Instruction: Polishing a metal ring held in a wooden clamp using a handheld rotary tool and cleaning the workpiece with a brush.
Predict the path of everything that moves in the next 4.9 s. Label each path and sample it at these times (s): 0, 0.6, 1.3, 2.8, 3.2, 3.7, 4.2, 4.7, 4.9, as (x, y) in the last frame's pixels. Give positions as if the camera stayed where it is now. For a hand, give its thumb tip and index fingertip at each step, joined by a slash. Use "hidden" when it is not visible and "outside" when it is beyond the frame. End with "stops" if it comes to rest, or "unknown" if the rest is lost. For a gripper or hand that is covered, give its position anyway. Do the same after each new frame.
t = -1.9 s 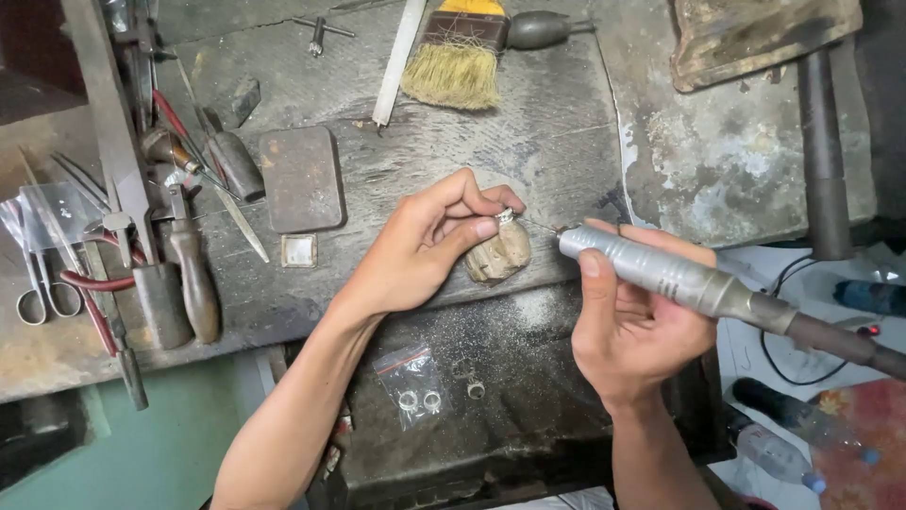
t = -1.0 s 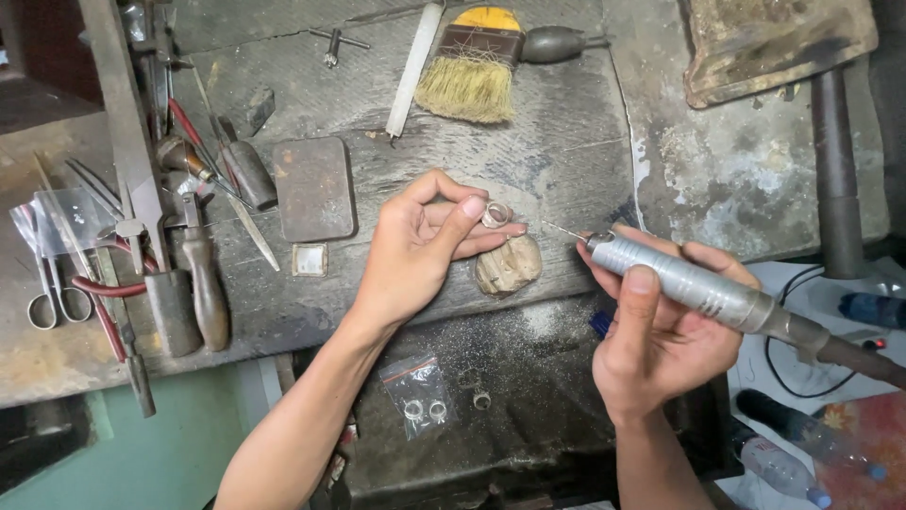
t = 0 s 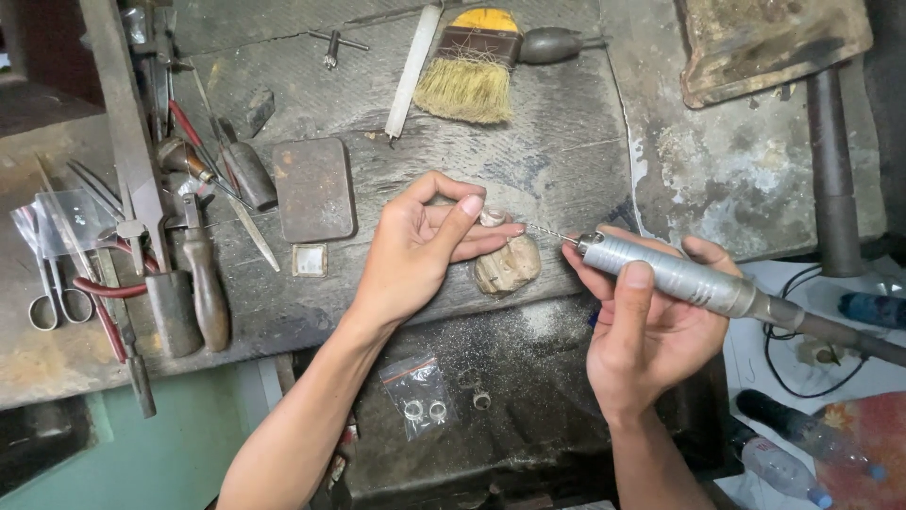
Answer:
silver ring: (491, 217) (493, 215) (510, 233) stops
silver rotary tool handpiece: (668, 276) (663, 271) (671, 279) (639, 272) (637, 284) (651, 283) stops
left hand: (481, 205)/(478, 205) (480, 206)/(478, 211) (504, 252)/(507, 237) (507, 245)/(490, 250) (509, 245)/(493, 252) (505, 243)/(505, 240) stops
right hand: (631, 264)/(688, 245) (622, 262)/(676, 240) (637, 270)/(687, 256) (570, 245)/(593, 230) (562, 254)/(590, 238) (592, 259)/(619, 243) stops

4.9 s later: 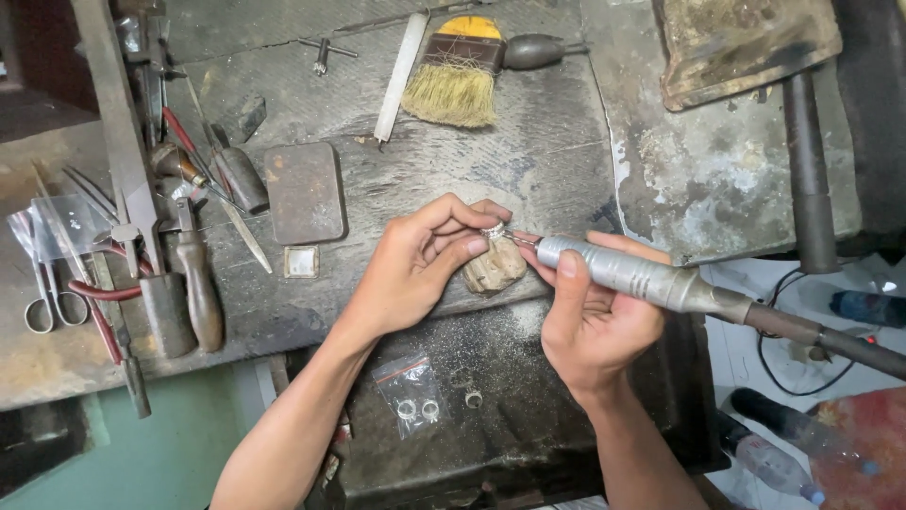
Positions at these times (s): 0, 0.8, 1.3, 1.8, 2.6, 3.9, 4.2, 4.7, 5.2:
left hand: (484, 245)/(490, 236) (486, 243)/(491, 231) (486, 240)/(472, 245) stops
right hand: (567, 254)/(590, 239) (568, 252)/(589, 238) (567, 251)/(590, 234) (563, 248)/(588, 234) (558, 247)/(587, 232) (545, 240)/(569, 230) (543, 243)/(570, 230) (535, 243)/(564, 230) (535, 245)/(562, 228)

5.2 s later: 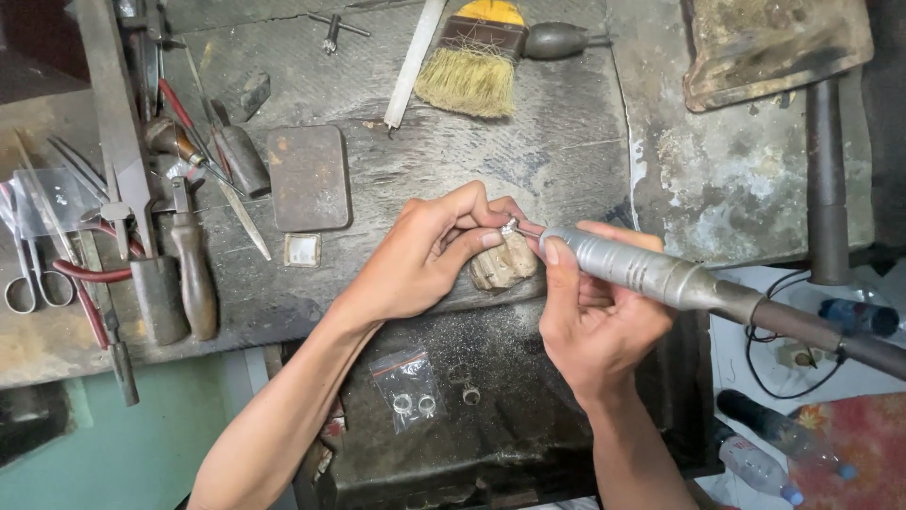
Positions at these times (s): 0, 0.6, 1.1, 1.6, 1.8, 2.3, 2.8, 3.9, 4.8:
silver rotary tool handpiece: (633, 268) (631, 265) (631, 269) (690, 263) (693, 261) (647, 265) (638, 259) (639, 253) (693, 256)
right hand: (551, 244)/(579, 229) (547, 244)/(574, 229) (549, 247)/(577, 230) (634, 255)/(687, 225) (664, 258)/(696, 226) (592, 250)/(631, 236) (584, 245)/(624, 234) (565, 237)/(587, 221) (656, 258)/(734, 222)

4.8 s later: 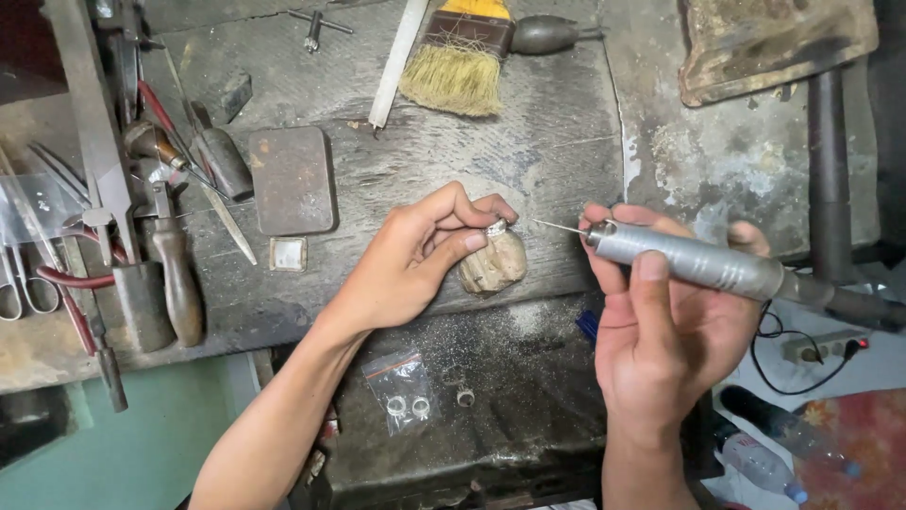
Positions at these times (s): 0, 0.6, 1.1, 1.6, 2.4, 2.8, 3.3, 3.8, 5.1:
silver rotary tool handpiece: (685, 261) (635, 268) (628, 266) (622, 267) (618, 284) (613, 282) (614, 282) (632, 275) (606, 274)
right hand: (646, 263)/(728, 225) (603, 260)/(660, 248) (595, 254)/(649, 249) (591, 254)/(652, 246) (557, 250)/(568, 230) (549, 245)/(563, 227) (542, 243)/(556, 228) (543, 245)/(558, 227) (535, 244)/(549, 223)

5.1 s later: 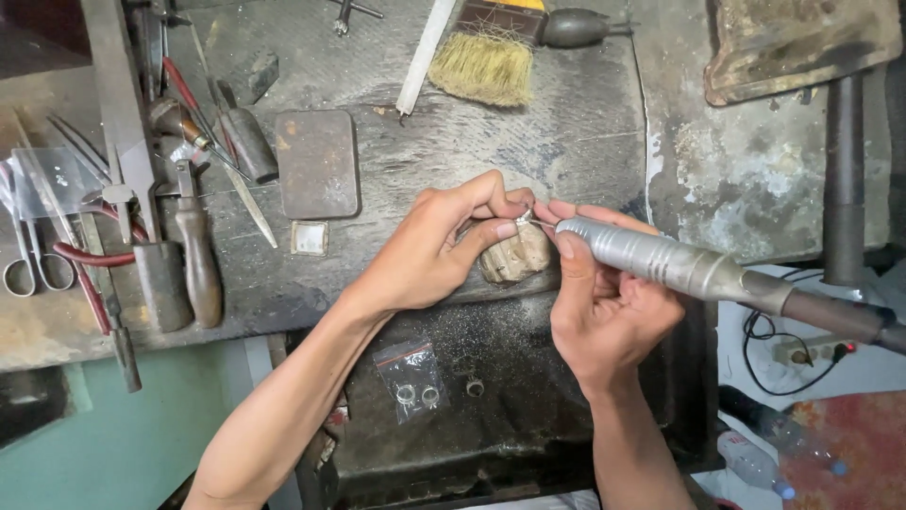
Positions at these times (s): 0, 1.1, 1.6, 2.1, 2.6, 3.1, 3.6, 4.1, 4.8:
silver ring: (524, 218) (524, 216) (519, 214) (472, 263) (458, 354) (439, 358) (456, 376) (459, 375) (464, 371)
silver rotary tool handpiece: (651, 258) (712, 283) (698, 222) (662, 69) stops
yellow and brown brush: (490, 42) (490, 42) (490, 42) (490, 42) (490, 70) (518, 338) (689, 193) (591, 175) (601, 200)
left hand: (515, 226)/(503, 226) (511, 224)/(501, 228) (507, 230)/(494, 230) (454, 268)/(467, 253) (461, 363)/(455, 316) (434, 357)/(429, 303) (451, 380)/(466, 370) (459, 381)/(472, 364) (467, 377)/(476, 361)
right hand: (567, 231)/(580, 211) (642, 247)/(658, 218) (657, 215)/(638, 195) (597, 87)/(614, 41) (495, 66)/(526, 7) (549, 355)/(563, 341) (699, 214)/(729, 197) (626, 184)/(578, 168) (674, 219)/(587, 207)

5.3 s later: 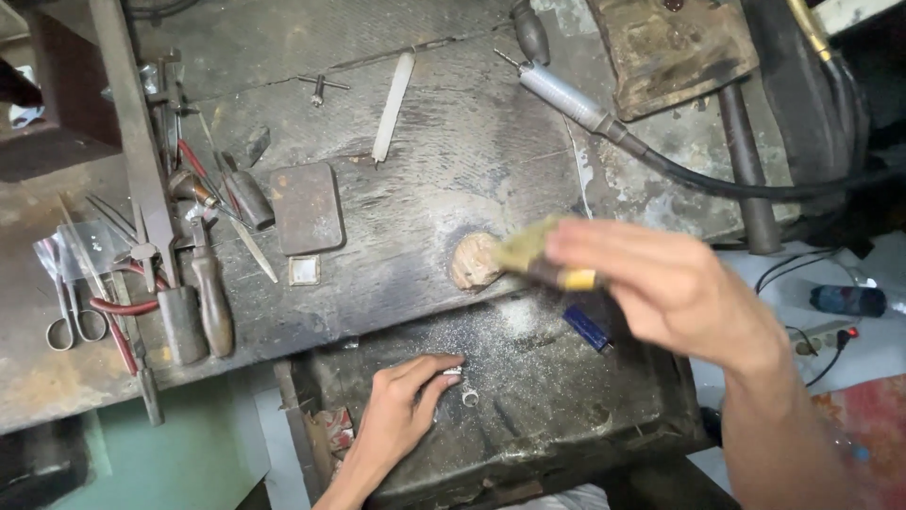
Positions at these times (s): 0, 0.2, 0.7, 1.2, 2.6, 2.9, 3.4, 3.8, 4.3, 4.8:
silver ring: (452, 371) (448, 371) (446, 368) (465, 366) (444, 300) (446, 303) (452, 234) (480, 229) stops
silver rotary tool handpiece: (565, 99) (565, 99) (565, 99) (565, 99) (555, 94) (569, 93) (642, 293) (607, 273) (596, 250) (581, 255)
yellow and brown brush: (544, 256) (543, 181) (542, 315) (569, 337) (444, 77) stops
left hand: (455, 376)/(460, 362) (451, 377)/(458, 361) (449, 375)/(457, 359) (470, 377)/(460, 336) (446, 309)/(429, 283) (450, 314)/(431, 288) (454, 250)/(459, 214) (475, 237)/(478, 233) (477, 240)/(472, 244) (480, 239)/(470, 241)
right hand: (593, 270)/(558, 253) (566, 190)/(521, 187) (591, 329)/(545, 306) (596, 356)/(599, 329) (557, 121)/(577, 104) (575, 119)/(592, 99) (648, 289)/(710, 293) (582, 279)/(628, 243) (574, 243)/(636, 237) (560, 245)/(617, 242)

